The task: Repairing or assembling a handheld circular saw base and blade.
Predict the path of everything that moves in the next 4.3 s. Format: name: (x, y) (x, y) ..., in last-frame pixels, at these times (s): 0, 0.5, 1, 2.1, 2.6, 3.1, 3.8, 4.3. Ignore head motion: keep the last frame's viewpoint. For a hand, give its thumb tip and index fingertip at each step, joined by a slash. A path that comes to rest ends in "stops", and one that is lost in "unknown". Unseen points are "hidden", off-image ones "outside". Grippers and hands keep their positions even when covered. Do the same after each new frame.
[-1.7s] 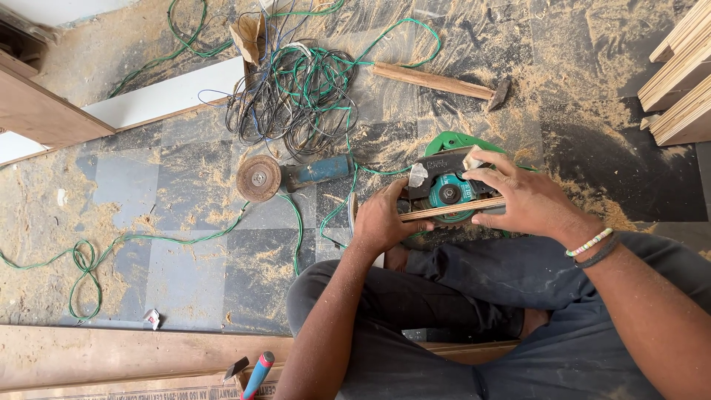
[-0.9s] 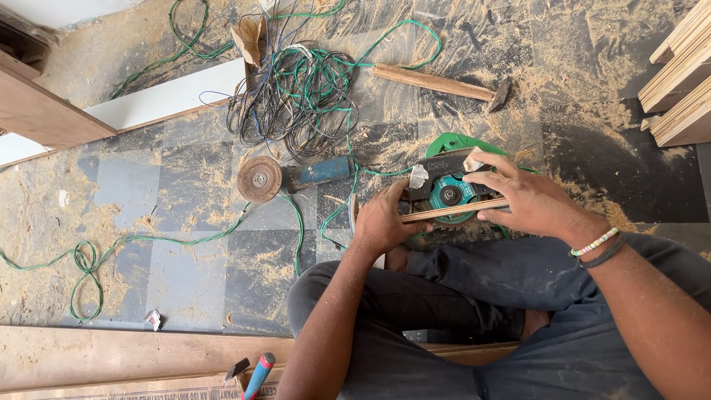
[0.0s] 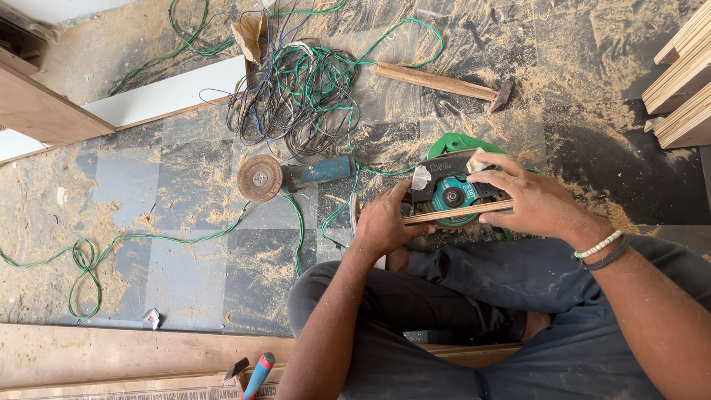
green circular saw with plywood base: (453, 188) (454, 188) (454, 188) (461, 185) (462, 182) (460, 179) (464, 175) (465, 174)
left hand: (435, 236)/(409, 181) (435, 235)/(408, 181) (434, 234)/(409, 181) (441, 235)/(416, 180) (443, 232)/(416, 175) (442, 227)/(416, 171) (444, 222)/(421, 167) (447, 221)/(422, 167)
right hand: (484, 224)/(471, 178) (484, 224)/(472, 178) (484, 224)/(472, 177) (677, 171)/(663, 110) unknown

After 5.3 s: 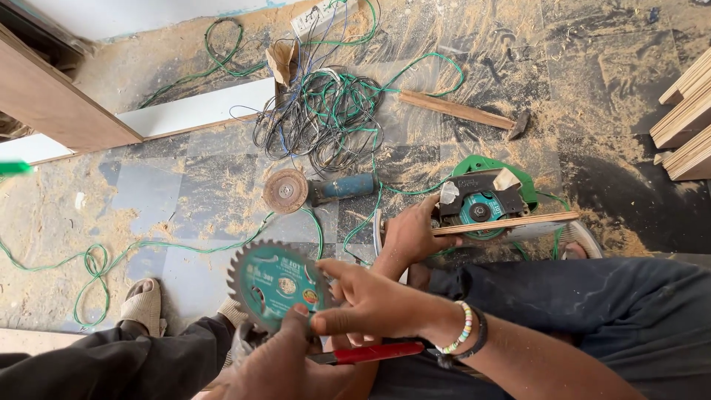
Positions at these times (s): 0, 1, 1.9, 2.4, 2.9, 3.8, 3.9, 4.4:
green circular saw with plywood base: (480, 204) (484, 211) (478, 217) (471, 219) (486, 223) (481, 227) stops
loose teal saw blade: (282, 287) (554, 278) (604, 205) (599, 209) stops
red-handled pincers: (328, 357) (540, 334) (630, 253) (655, 267) (646, 254) (613, 210) (609, 207) (620, 255)
left hand: (461, 247)/(436, 197) (461, 254)/(438, 202) (452, 263)/(430, 211) (448, 264)/(424, 213) (444, 266)/(431, 214) (447, 275)/(421, 215) (445, 278)/(421, 218) (400, 315)/(368, 256)
right hand: (327, 320)/(302, 280) (553, 313)/(562, 292) (608, 228)/(629, 217) (662, 276)/(666, 277) unknown

